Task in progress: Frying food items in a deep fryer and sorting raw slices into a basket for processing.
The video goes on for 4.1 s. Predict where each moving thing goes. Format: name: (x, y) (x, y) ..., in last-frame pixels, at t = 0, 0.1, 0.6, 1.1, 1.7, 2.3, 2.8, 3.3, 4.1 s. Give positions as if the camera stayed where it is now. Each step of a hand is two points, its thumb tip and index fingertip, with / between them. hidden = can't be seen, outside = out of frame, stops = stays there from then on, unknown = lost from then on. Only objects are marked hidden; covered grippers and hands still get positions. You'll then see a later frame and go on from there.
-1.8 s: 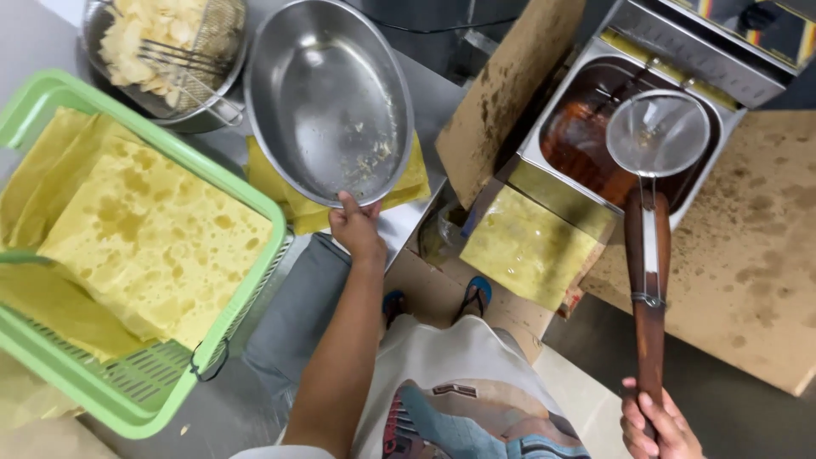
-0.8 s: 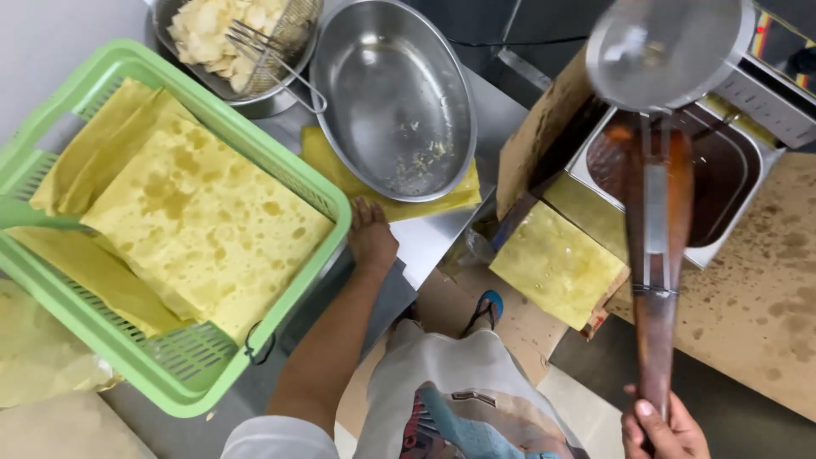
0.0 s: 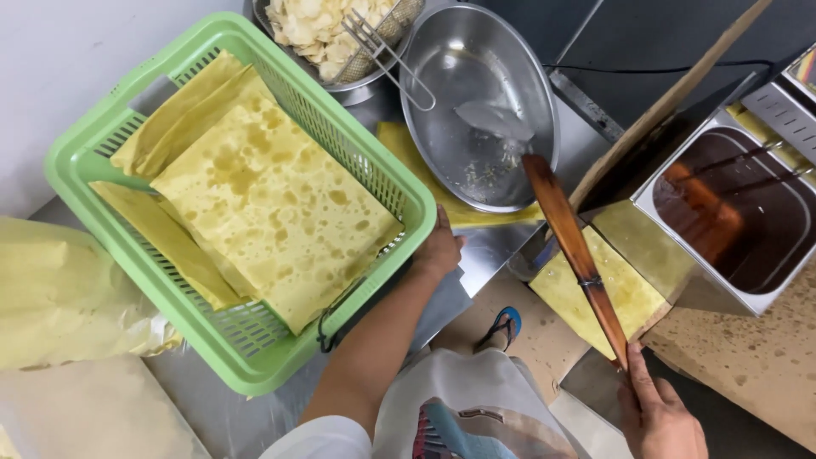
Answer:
wooden-handled mesh skimmer: (570, 242) (565, 240) (513, 196) (503, 194) stops
wire fryer basket: (344, 34) (344, 34) (344, 34) (344, 34) (344, 34) (344, 34) (344, 34) (345, 16) outside
batch of fried chips: (325, 28) (325, 28) (325, 28) (325, 28) (325, 28) (325, 28) (325, 28) (325, 28) outside
left hand: (465, 238)/(437, 206) (467, 238)/(440, 209) (468, 290)/(450, 259) (438, 300)/(441, 265) (401, 292)/(396, 265) (384, 323)/(401, 306) (384, 349)/(406, 310) (238, 363)/(230, 340) (275, 326)/(263, 315)
right hand: (621, 392)/(636, 343) (607, 385)/(622, 339) (523, 293)/(545, 259) (563, 342)/(562, 334) outside (601, 449)/(593, 418) (588, 277)/(584, 255) (400, 63)/(398, 71) (380, 26)/(373, 26)

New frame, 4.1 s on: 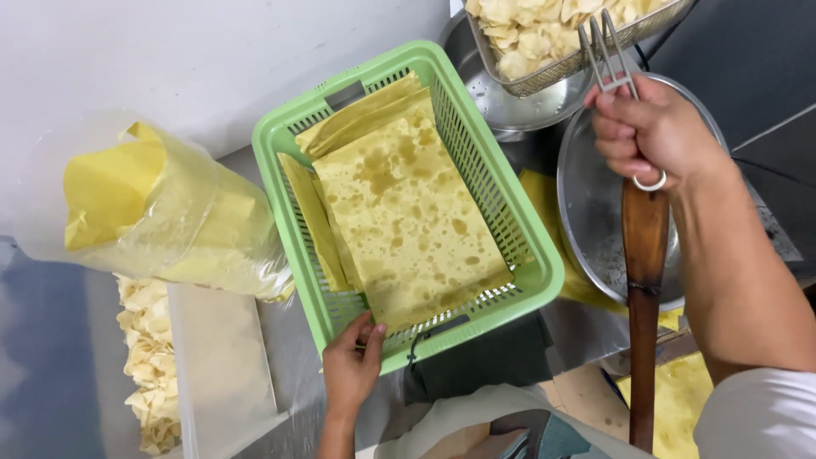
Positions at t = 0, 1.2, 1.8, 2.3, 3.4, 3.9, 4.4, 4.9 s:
wire fryer basket: (567, 36) (439, 161) (375, 143) (385, 181) (629, 199) outside outside outside
batch of fried chips: (548, 26) (405, 215) stops
left hand: (381, 329)/(371, 313) (365, 335)/(362, 321) (367, 334)/(366, 323) (366, 337)/(366, 327) (375, 335)/(373, 323) (374, 326)/(366, 319) (353, 319)/(340, 309) (382, 332)/(377, 322)
right hand: (598, 104)/(592, 104) (478, 305)/(491, 306) (475, 274)/(448, 252) (508, 320)/(480, 290) (560, 405)/(557, 380) outside outside (630, 375)/(688, 340)

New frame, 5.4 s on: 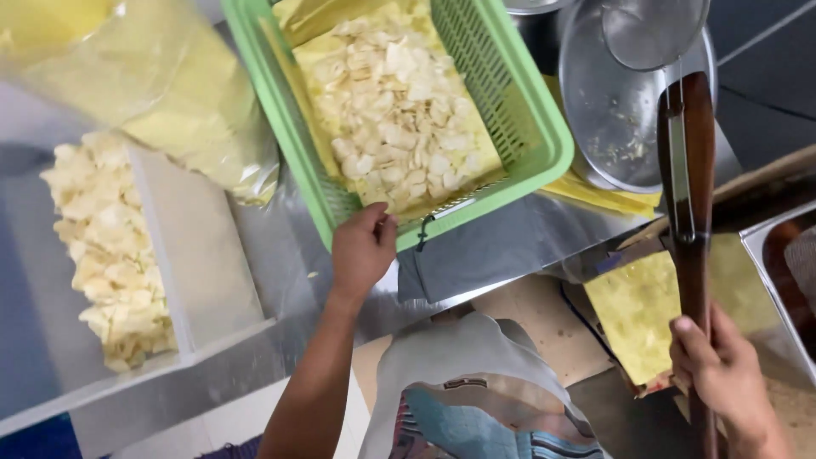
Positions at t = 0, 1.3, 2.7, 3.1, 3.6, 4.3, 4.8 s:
wooden-handled mesh skimmer: (689, 223) (672, 191) (632, 178) (642, 127) (596, 132) stops
left hand: (392, 219)/(387, 206) (389, 218)/(384, 207) (389, 217)/(378, 195) (386, 216)/(362, 177) (393, 221)/(368, 189) (419, 237)/(401, 211) (480, 410)/(473, 367)
right hand: (680, 317)/(677, 324) (705, 259)/(682, 213) (689, 296)/(686, 254) (643, 219)/(665, 184) (609, 235)/(638, 208) (557, 457)/(558, 446) outside

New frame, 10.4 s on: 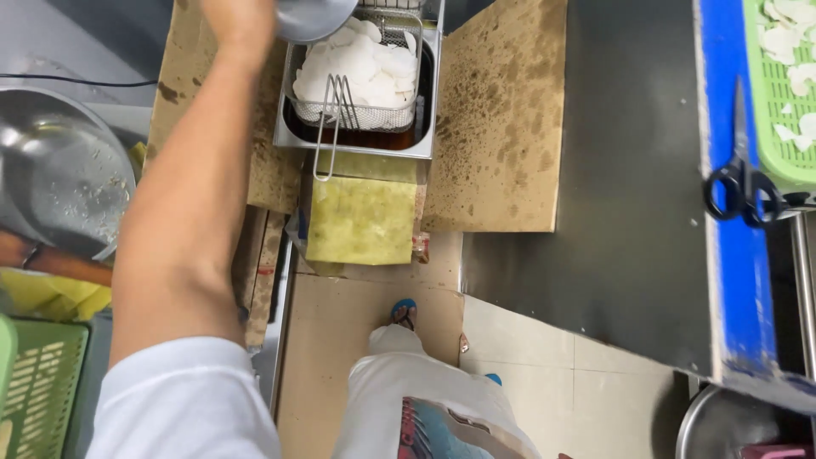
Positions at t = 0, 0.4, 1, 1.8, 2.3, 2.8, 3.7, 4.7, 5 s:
shallow round metal bowl: hidden (392, 266) (670, 425) outside outside hidden hidden outside outside

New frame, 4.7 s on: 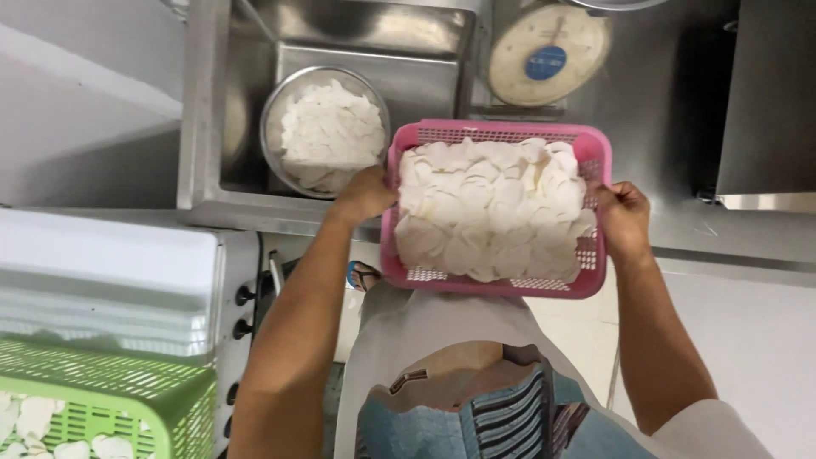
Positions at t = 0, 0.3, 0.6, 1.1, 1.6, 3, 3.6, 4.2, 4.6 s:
pink basket of raw slices: (495, 208) (542, 186) stops
left hand: (402, 194)/(391, 187) (439, 168)/(432, 151) (513, 185)/(514, 145) (520, 187)/(529, 157) (520, 169)/(527, 171) (527, 203)/(528, 154) (405, 160)/(398, 155) (370, 153)/(368, 144) (374, 131)/(373, 127)
right hand: (593, 189)/(597, 196) (636, 175)/(652, 171) (590, 183)/(617, 134) (575, 162)/(581, 139) (579, 164)/(580, 155) (550, 197)/(582, 147) (553, 211)/(565, 165) (576, 225)/(604, 194) (569, 201)/(586, 180)

